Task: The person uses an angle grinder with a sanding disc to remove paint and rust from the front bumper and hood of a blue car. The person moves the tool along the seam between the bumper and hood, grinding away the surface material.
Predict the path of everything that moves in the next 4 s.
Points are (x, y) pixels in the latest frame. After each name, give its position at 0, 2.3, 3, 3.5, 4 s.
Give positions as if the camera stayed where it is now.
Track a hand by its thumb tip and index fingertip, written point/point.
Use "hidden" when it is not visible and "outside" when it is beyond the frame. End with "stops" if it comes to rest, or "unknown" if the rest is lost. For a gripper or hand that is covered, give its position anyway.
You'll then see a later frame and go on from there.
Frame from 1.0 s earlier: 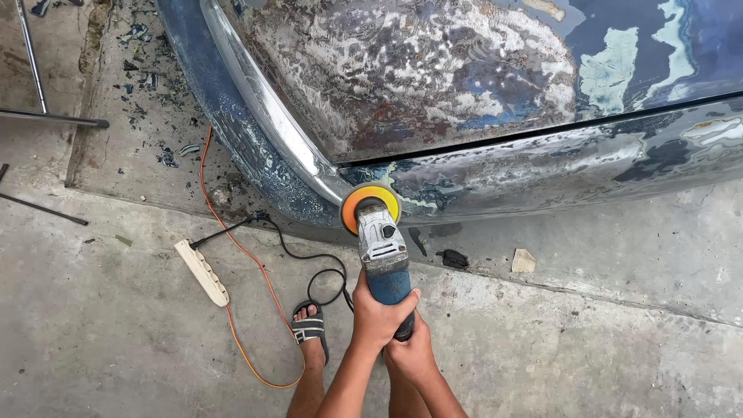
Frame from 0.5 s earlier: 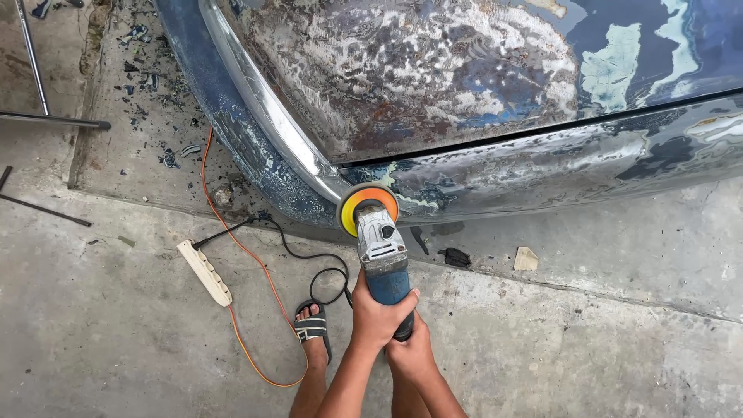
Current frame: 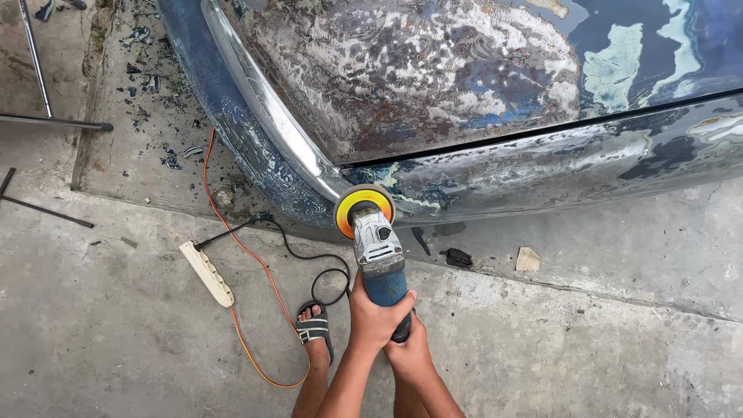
blue and silver angle grinder: (380, 258) (342, 247) (353, 232) (361, 229) (364, 226)
left hand: (411, 291)/(386, 273) (344, 307)/(336, 259) (360, 286)/(351, 256) (368, 286)/(358, 256) (367, 283)/(357, 254)
right hand: (386, 332)/(386, 316) (310, 291)/(337, 267) (319, 277)/(330, 258) (324, 274)/(331, 260) (317, 265)/(323, 257)

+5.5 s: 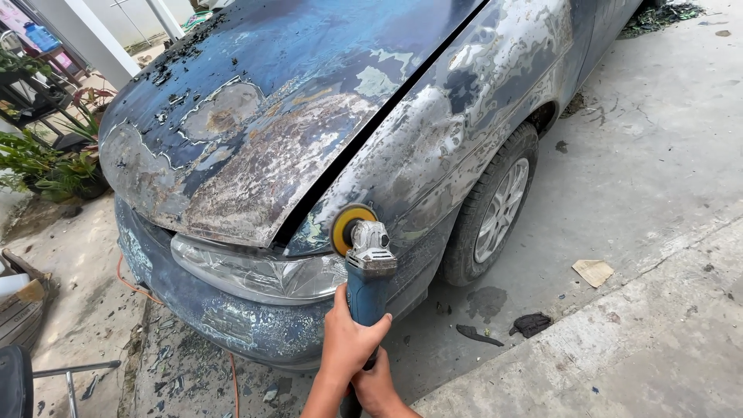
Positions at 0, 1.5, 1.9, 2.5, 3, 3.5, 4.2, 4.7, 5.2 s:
blue and silver angle grinder: (367, 273) (355, 266) (360, 269) (360, 267) (353, 265) (366, 264) (388, 265) (365, 265) (371, 263)
left hand: (387, 314)/(350, 286) (377, 309)/(338, 281) (379, 312)/(338, 283) (376, 311)/(332, 281) (373, 309)/(334, 283) (381, 309)/(340, 277) (391, 316)/(362, 281) (379, 313)/(339, 280) (381, 311)/(344, 277)
right hand: (336, 357)/(339, 364) (333, 356)/(335, 354) (335, 357)/(351, 347) (340, 343)/(353, 336) (338, 353)/(354, 340) (343, 349)/(360, 339) (359, 346)/(375, 338) (339, 352)/(360, 341) (345, 349)/(367, 337)

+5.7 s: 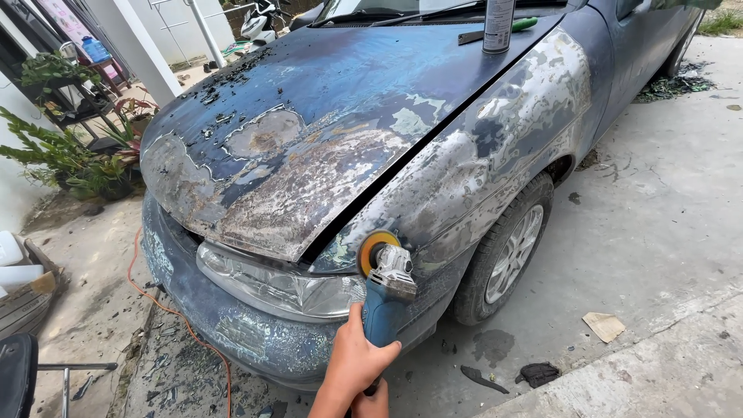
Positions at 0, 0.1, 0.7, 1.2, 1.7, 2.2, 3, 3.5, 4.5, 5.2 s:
blue and silver angle grinder: (385, 294) (394, 293) (366, 287) (379, 287) (369, 290) (361, 286) (375, 288) (363, 288) (406, 292) (392, 292)
left hand: (395, 342)/(360, 304) (400, 342)/(370, 304) (386, 333)/(355, 310) (391, 333)/(352, 297) (385, 334)/(354, 306) (380, 333)/(350, 311) (388, 335)/(358, 305) (385, 333)/(360, 317) (414, 337)/(381, 303) (409, 336)/(375, 306)
right hand: (350, 375)/(367, 369) (356, 371)/(374, 370) (339, 378)/(360, 370) (344, 372)/(365, 365) (338, 376)/(359, 370) (331, 379)/(349, 372) (339, 375)/(359, 370) (337, 379)/(354, 370) (373, 371)/(387, 367) (365, 375)/(381, 368)

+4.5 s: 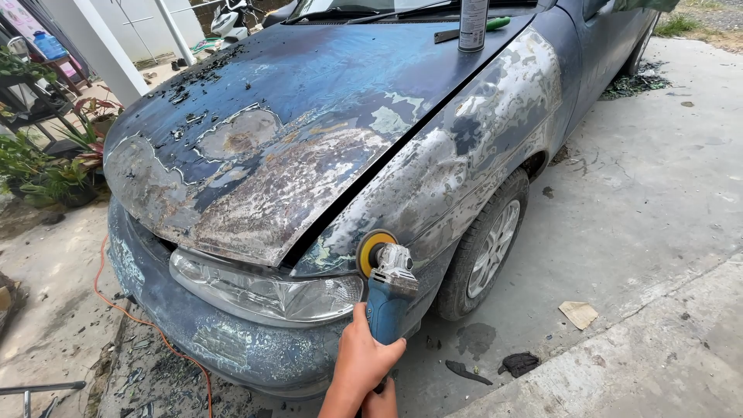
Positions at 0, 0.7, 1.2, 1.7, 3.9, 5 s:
blue and silver angle grinder: (389, 293) (375, 294) (367, 292) (384, 290) (387, 292) (350, 357)
left hand: (399, 339)/(365, 306) (394, 338)/(359, 310) (389, 337)/(353, 309) (397, 337)/(365, 307) (403, 339)/(367, 311) (382, 405)/(347, 367)
right hand: (359, 374)/(373, 370) (350, 379)/(366, 370) (344, 380)/(365, 369) (358, 375)/(371, 370) unknown

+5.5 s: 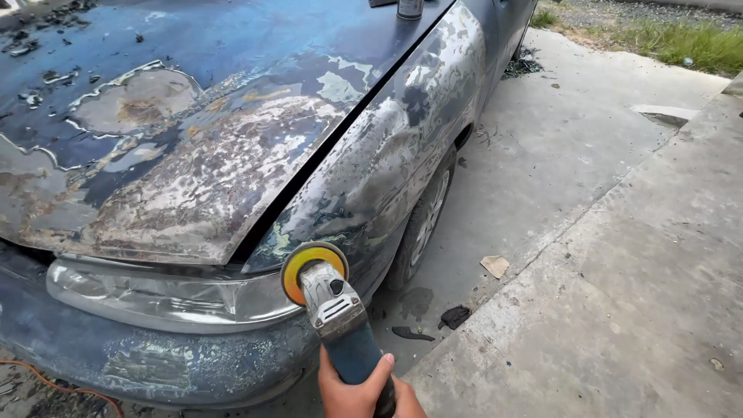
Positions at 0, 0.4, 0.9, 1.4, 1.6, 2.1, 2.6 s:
blue and silver angle grinder: (342, 323) (352, 310) (375, 304) (375, 306) (387, 300) (383, 278) (382, 268)
left hand: (389, 353)/(347, 331) (403, 314)/(359, 312) (421, 285)/(394, 294) (419, 278)/(390, 301) (424, 286)/(395, 302) (420, 261)/(396, 281) (417, 251)/(399, 270)

